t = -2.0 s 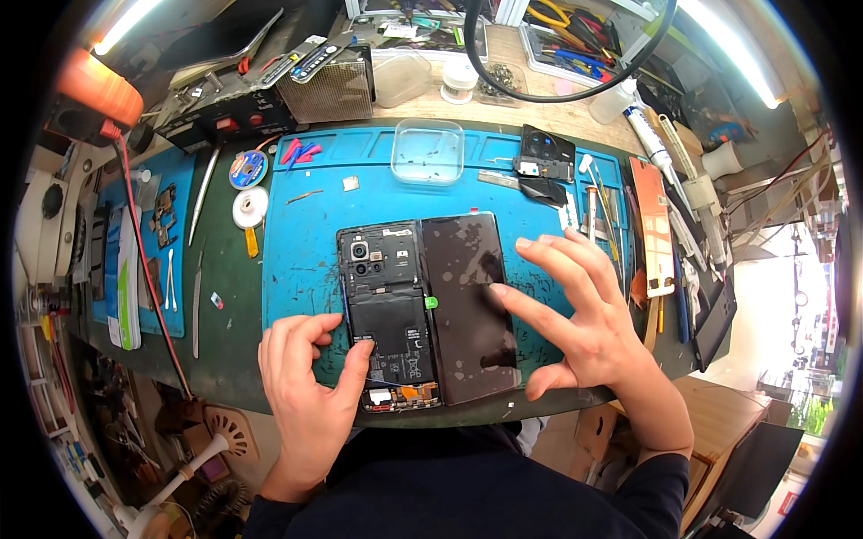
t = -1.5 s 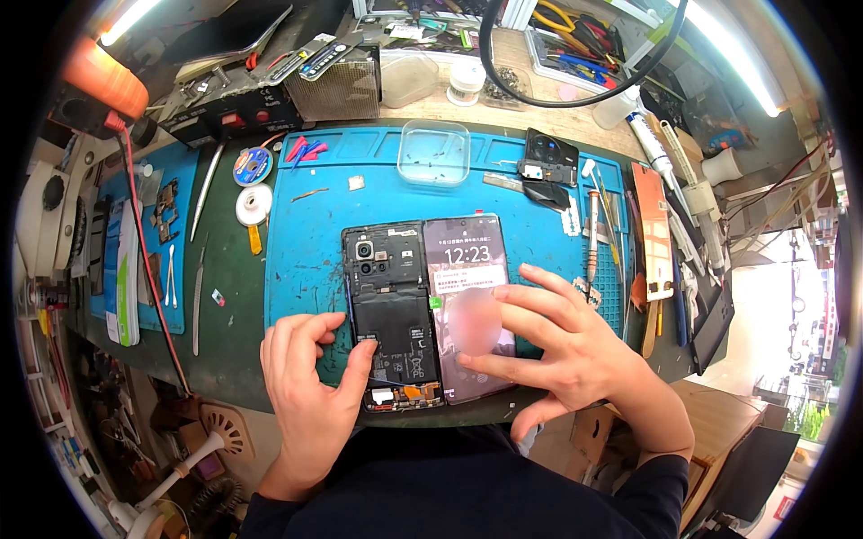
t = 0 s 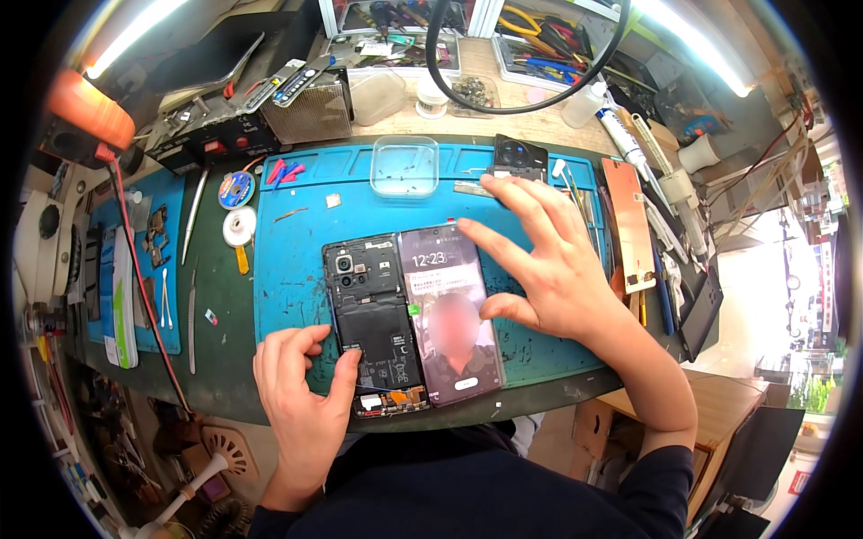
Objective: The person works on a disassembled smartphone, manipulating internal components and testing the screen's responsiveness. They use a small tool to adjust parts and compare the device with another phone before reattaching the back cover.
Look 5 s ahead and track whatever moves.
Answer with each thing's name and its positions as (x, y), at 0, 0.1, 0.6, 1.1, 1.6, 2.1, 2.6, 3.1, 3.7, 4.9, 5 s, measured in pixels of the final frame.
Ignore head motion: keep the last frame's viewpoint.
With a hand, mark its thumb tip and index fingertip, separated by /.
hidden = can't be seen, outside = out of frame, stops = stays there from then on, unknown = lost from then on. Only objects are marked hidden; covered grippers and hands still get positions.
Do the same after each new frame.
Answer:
right hand: (472, 317)/(470, 223) (464, 327)/(460, 228) (468, 351)/(446, 252) (470, 348)/(454, 242) (503, 441)/(475, 353) (497, 406)/(483, 292) (490, 435)/(466, 344) (468, 388)/(463, 278) (433, 399)/(428, 299) (484, 373)/(497, 270) (485, 375)/(497, 272)

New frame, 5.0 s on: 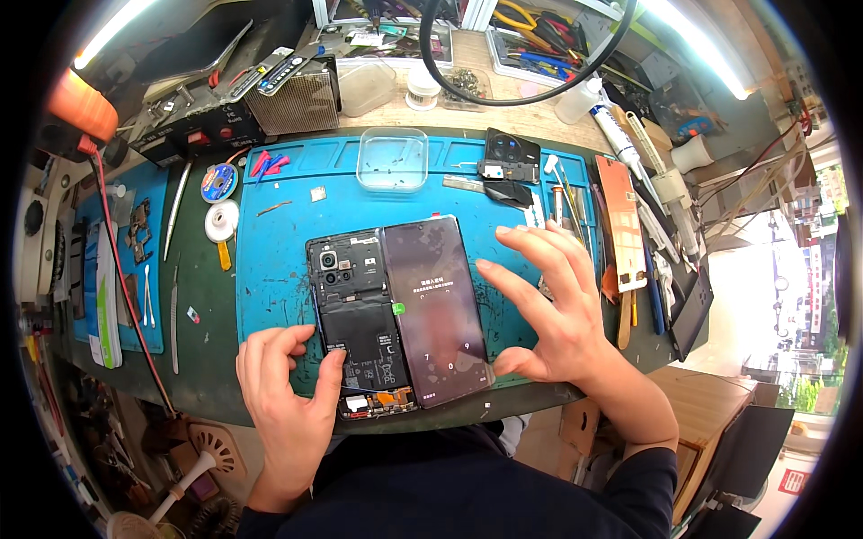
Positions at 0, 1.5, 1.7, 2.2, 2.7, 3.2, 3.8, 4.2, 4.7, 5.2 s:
intact black smartphone: (78, 267) (78, 267) (78, 267) (78, 267) (78, 267) (78, 267) (89, 256) (71, 324) (131, 426) (177, 358)
left hand: (335, 357)/(309, 334) (337, 356)/(308, 333) (336, 355)/(309, 334) (335, 355)/(309, 334) (350, 344)/(322, 327) (287, 354)/(256, 332) (96, 267)/(82, 277) (70, 343)/(76, 327) (128, 473)/(125, 389) (166, 443)/(203, 309)
right hand: (475, 376)/(488, 270) (468, 434)/(453, 330) (467, 435)/(450, 333) (473, 435)/(461, 336) (479, 434)/(468, 342) (488, 415)/(481, 324) (493, 406)/(494, 310) (483, 415)/(480, 319) (475, 414)/(468, 319) (471, 412)/(467, 329)

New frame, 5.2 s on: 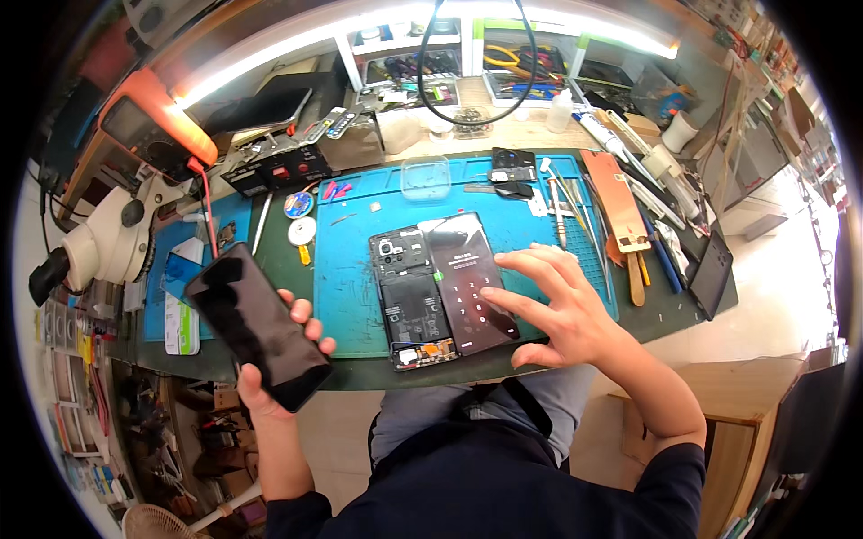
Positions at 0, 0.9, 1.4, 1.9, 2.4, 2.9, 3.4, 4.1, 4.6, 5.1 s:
intact black smartphone: (259, 327) (302, 298) (300, 269) (305, 269) (329, 267) (347, 267) (321, 266) (291, 290) (283, 293) (277, 292)
left hand: (239, 376)/(288, 287) (243, 307)/(321, 272) (331, 327)/(309, 274) (326, 327)/(309, 274) (292, 313)/(328, 276) (328, 323)/(348, 276) (305, 319)/(320, 274) (223, 330)/(287, 285) (214, 337)/(280, 289) (215, 337)/(272, 290)
right hand: (505, 364)/(494, 292) (501, 368)/(489, 292) (506, 369)/(498, 292) (507, 368)/(500, 290) (415, 413)/(381, 335) (444, 400)/(415, 324) (498, 355)/(498, 274) (409, 299)/(375, 295) (397, 302)/(361, 300) (400, 298)/(363, 302)

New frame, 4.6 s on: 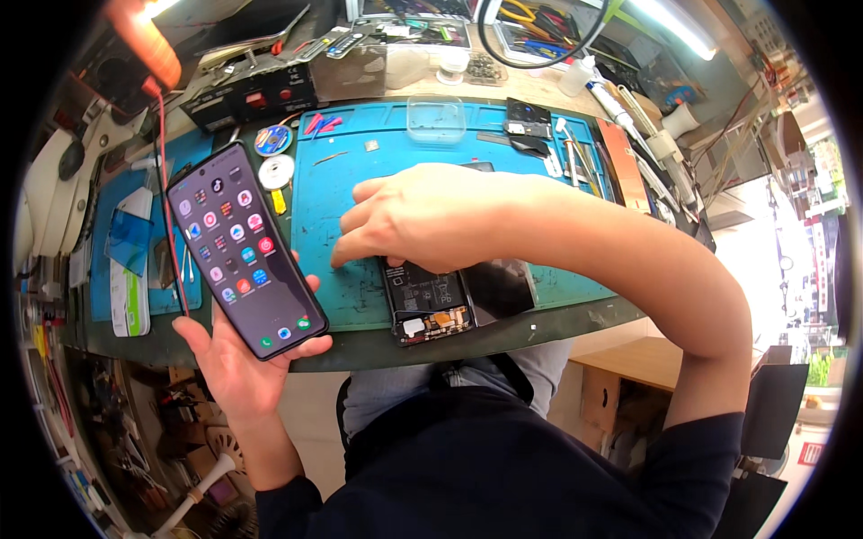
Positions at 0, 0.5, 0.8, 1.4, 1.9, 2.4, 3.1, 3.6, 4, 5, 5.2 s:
right hand: (390, 262)/(346, 258) (395, 257)/(349, 261) (407, 256)/(361, 240) (504, 241)/(486, 175) (529, 326)/(494, 253) (542, 336)/(502, 259) (541, 331)/(506, 247) (541, 372)/(507, 292) (543, 380)/(504, 300) (555, 353)/(530, 273) (562, 343)/(538, 267)

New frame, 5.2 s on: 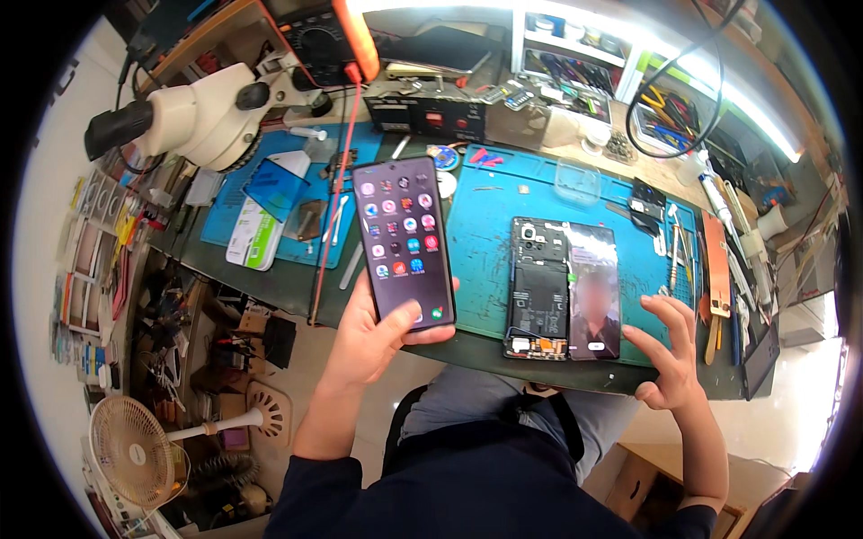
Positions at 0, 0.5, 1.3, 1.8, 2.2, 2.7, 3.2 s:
intact black smartphone: (405, 245) (363, 254) stops
left hand: (407, 295)/(407, 246) (306, 240)/(356, 247) (498, 308)/(481, 288) (518, 300)/(497, 282) (513, 303)/(494, 283) stops
right hand: (630, 396)/(629, 329) (611, 322)/(616, 282) (627, 295)/(624, 274) (638, 287)/(639, 263) (638, 290)/(639, 268) (631, 292)/(632, 270) (631, 294)/(632, 272)

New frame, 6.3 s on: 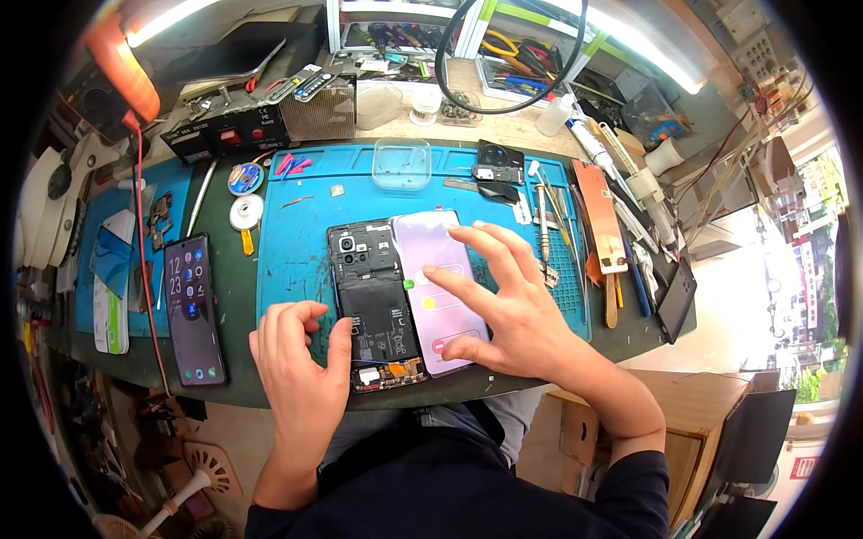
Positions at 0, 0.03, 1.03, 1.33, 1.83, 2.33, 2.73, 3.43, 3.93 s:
right hand: (438, 351)/(434, 273) (437, 353)/(433, 274) (429, 350)/(427, 272) (445, 374)/(439, 297) (464, 372)/(464, 295) (464, 376)/(462, 299) (446, 386)/(441, 300) (476, 415)/(470, 329) unknown

